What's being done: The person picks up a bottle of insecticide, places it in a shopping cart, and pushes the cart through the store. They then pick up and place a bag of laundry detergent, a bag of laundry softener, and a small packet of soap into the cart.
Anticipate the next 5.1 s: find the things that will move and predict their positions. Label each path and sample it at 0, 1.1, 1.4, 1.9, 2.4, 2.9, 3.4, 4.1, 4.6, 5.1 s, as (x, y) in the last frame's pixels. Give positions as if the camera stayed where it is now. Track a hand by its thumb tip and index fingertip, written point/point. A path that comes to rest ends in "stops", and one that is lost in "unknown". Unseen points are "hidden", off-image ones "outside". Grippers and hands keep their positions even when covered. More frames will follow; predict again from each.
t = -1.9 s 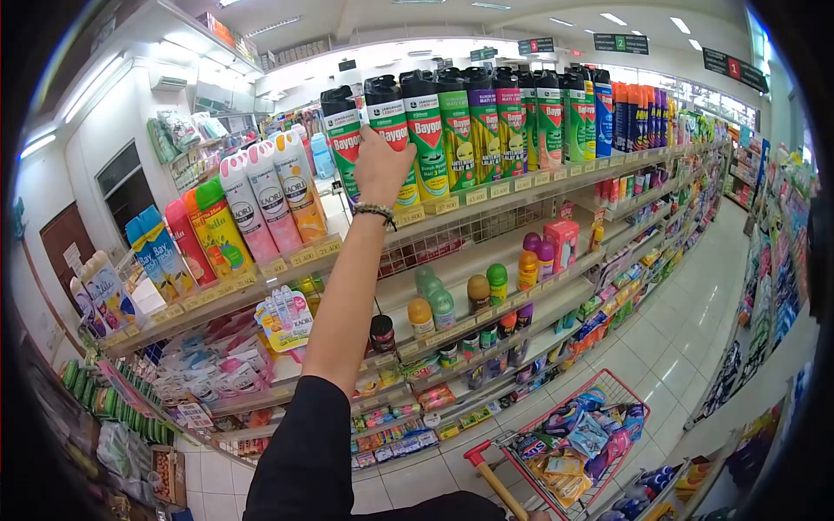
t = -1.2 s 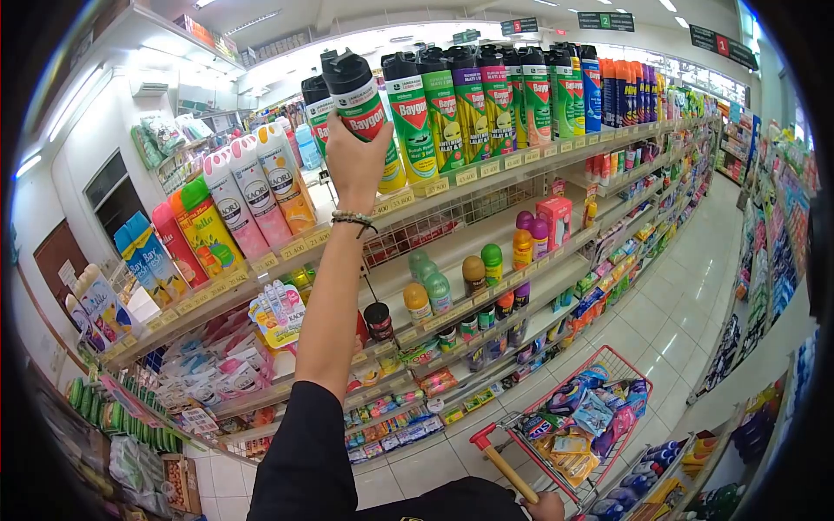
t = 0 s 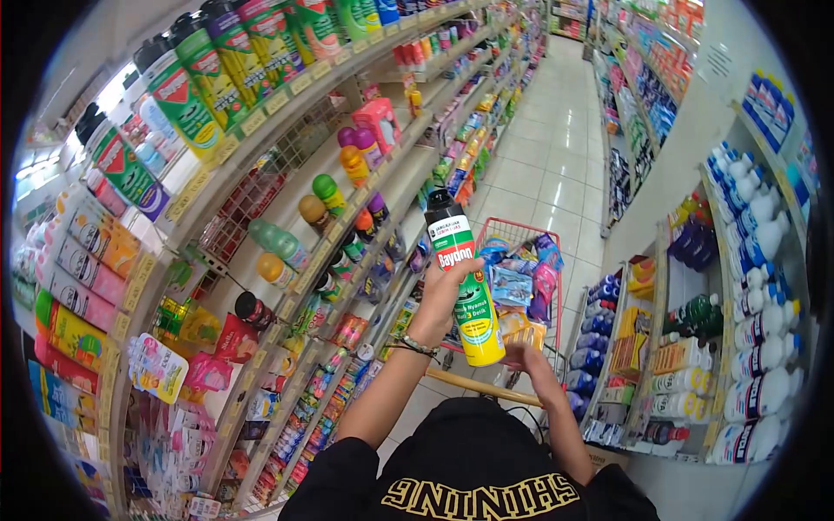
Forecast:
green and yellow Baygon spray can: (464, 279) (530, 315) (545, 321) (592, 275) (527, 221) (512, 237) (514, 245) (518, 238) (510, 241) (510, 241)
left hand: (480, 261)/(472, 254) (514, 303)/(515, 289) (497, 341)/(485, 312) (464, 393)/(456, 369) (472, 390)/(458, 373) (472, 390)/(457, 374) (471, 392)/(456, 373) (470, 390)/(456, 372) (467, 393)/(458, 374) (465, 395)/(460, 371)
right hand: (518, 356)/(507, 348) (550, 353)/(503, 351) (540, 345)/(519, 348) (570, 299)/(573, 291) (530, 240)/(532, 216) (520, 241)/(511, 230) (519, 244)/(517, 241) (520, 241)/(518, 221) (545, 368)/(548, 370) (504, 401)/(514, 394)

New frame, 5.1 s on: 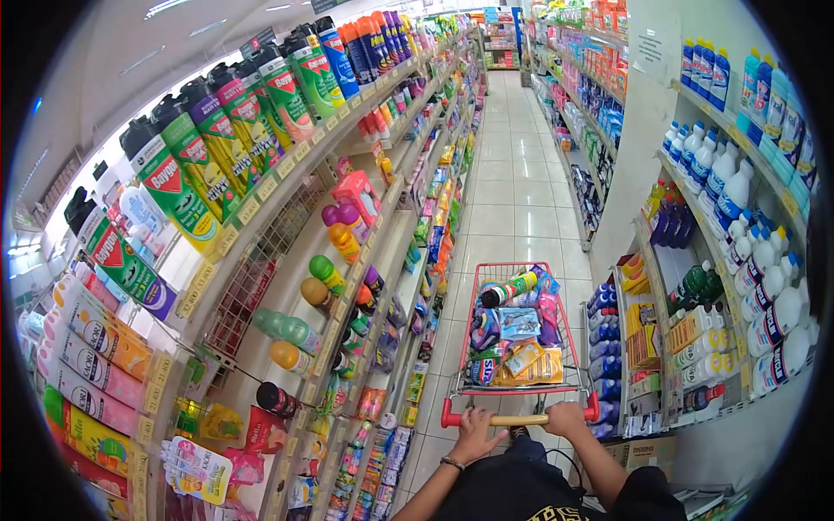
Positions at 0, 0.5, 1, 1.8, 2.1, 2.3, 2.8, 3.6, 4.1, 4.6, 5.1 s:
red shopping cart: (517, 331) (514, 328) (515, 310) (511, 272) (509, 254) (509, 247) (507, 226) (509, 195) (511, 179) (510, 165) (511, 148)
left hand: (505, 432)/(493, 412) (501, 426)/(489, 405) (495, 400)/(484, 384) (482, 342)/(476, 330) (483, 319)/(476, 308) (482, 309)/(476, 298) (485, 279)/(478, 269) (495, 231)/(489, 225) (497, 207)/(491, 202) (500, 187)/(495, 183) (501, 169)/(497, 165)
right hand: (543, 426)/(551, 418) (545, 421)/(550, 416) (541, 398)/(545, 393) (530, 348)/(534, 345) (527, 324)/(530, 323) (526, 315)/(530, 315) (525, 285)/(529, 285) (531, 236)/(533, 237) (529, 211)/(532, 213) (530, 191)/(533, 192) (528, 171)/(531, 173)

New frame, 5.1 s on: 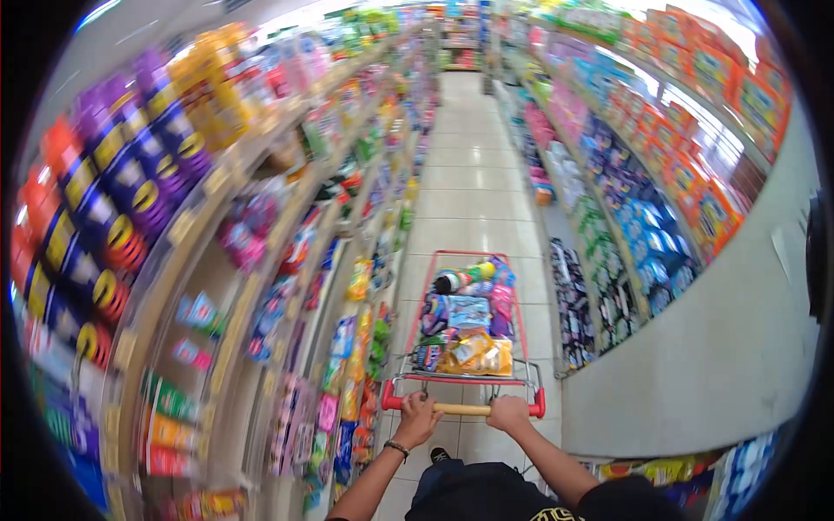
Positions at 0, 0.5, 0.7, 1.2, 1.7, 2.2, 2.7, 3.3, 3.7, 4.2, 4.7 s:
red shopping cart: (468, 319) (475, 266) (480, 249) (482, 211) (473, 187) (475, 170) (479, 154) (477, 136) (472, 120) (471, 102) (470, 89)
left hand: (441, 414)/(434, 402) (434, 344)/(433, 334) (435, 319)/(434, 310) (443, 267)/(440, 263) (462, 224)/(447, 235) (468, 202)/(454, 214) (471, 183)/(459, 193) (463, 161)/(455, 167) (465, 138)/(456, 144) (463, 117)/(455, 122) (461, 102)/(456, 106)
right hand: (494, 417)/(499, 414) (487, 350)/(492, 348) (486, 324)/(490, 323) (487, 273)/(490, 273) (495, 250)/(500, 251) (499, 226)/(502, 227) (498, 200)/(502, 202) (490, 172)/(492, 174) (488, 151)/(491, 153) (483, 125)/(485, 127) (479, 106)/(480, 108)

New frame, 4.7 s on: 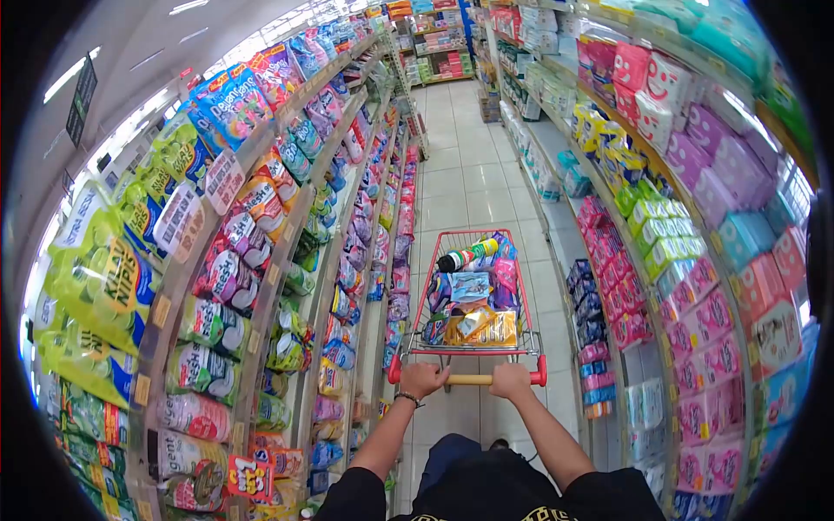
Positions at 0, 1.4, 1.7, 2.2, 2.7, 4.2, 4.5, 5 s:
red shopping cart: (472, 294) (452, 128) (449, 113) (445, 100) (441, 93) stops
left hand: (447, 371)/(434, 377) (446, 153)/(438, 164) (446, 134)/(439, 144) (445, 115)/(439, 124) (443, 105)/(438, 113) (396, 54)/(395, 54) (390, 37)/(388, 35) (370, 27)/(366, 21)
right hand: (496, 387)/(501, 383) (476, 167)/(480, 167) (472, 144)/(476, 145) (469, 122)/(472, 124) (461, 112)/(469, 117) (459, 105)/(466, 110) stops

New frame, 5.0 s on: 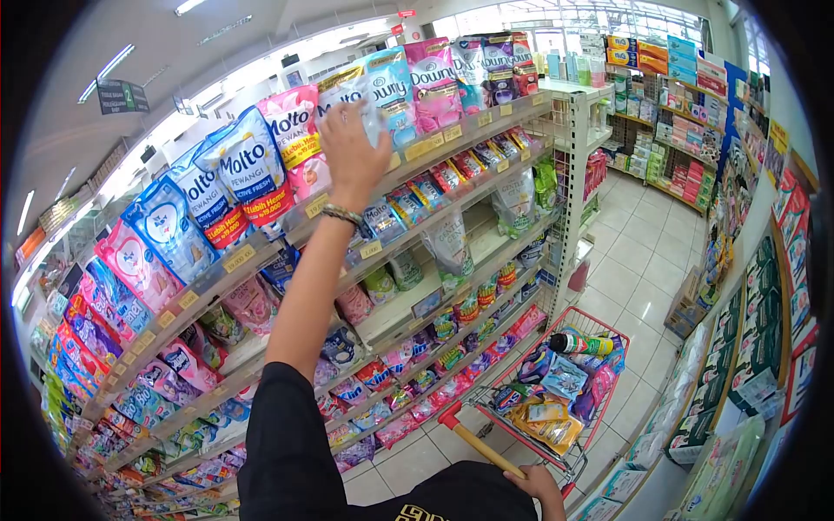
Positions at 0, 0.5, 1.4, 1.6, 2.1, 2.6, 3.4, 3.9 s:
red shopping cart: (558, 388) (558, 388) (559, 389) (559, 387) (560, 385) (558, 383) (565, 377) (577, 369)
white Molto Pure softener pouch: (354, 107) (355, 123) (356, 125) (353, 121) stops
left hand: (381, 130)/(364, 105) (331, 94)/(339, 79) (340, 106)/(346, 96) (327, 98)/(329, 70) (480, 381)/(484, 370) (471, 368)/(470, 361) (491, 433)/(480, 435) (519, 407)/(513, 409)
right hand: (505, 474)/(520, 478) (507, 475)/(514, 472) (508, 472)/(516, 468) (506, 473)/(519, 479) (506, 473)/(516, 476) (506, 472)/(518, 477) (507, 470)/(527, 484) (532, 473)/(543, 474)

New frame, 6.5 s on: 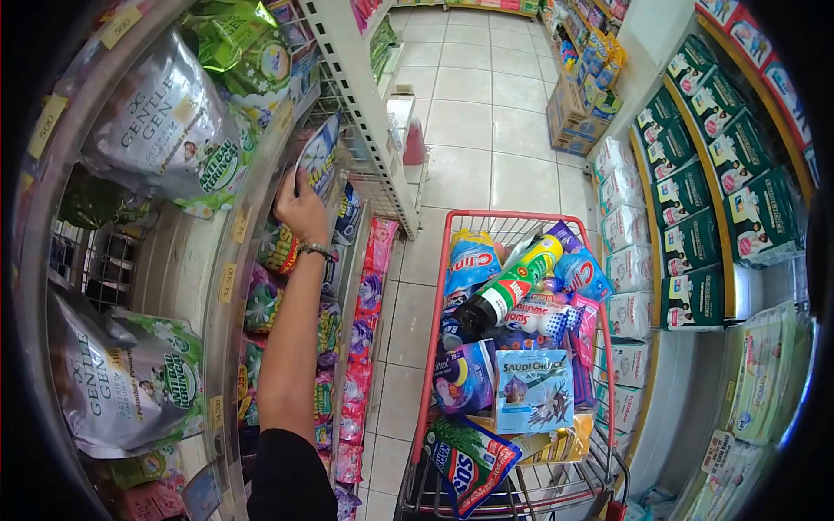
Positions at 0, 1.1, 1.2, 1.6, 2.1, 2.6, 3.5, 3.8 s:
blue Rinso Matic detergent pouch: (317, 159) (424, 210) (426, 191) (501, 169) (517, 236) (517, 267) (520, 256) (525, 254)
left hand: (301, 168)/(297, 167) (378, 193)/(374, 188) (375, 177)/(372, 174) (455, 139)/(451, 143) (487, 219)/(484, 214) (505, 306)/(517, 284) (517, 295)/(527, 259) (526, 297)/(528, 266)

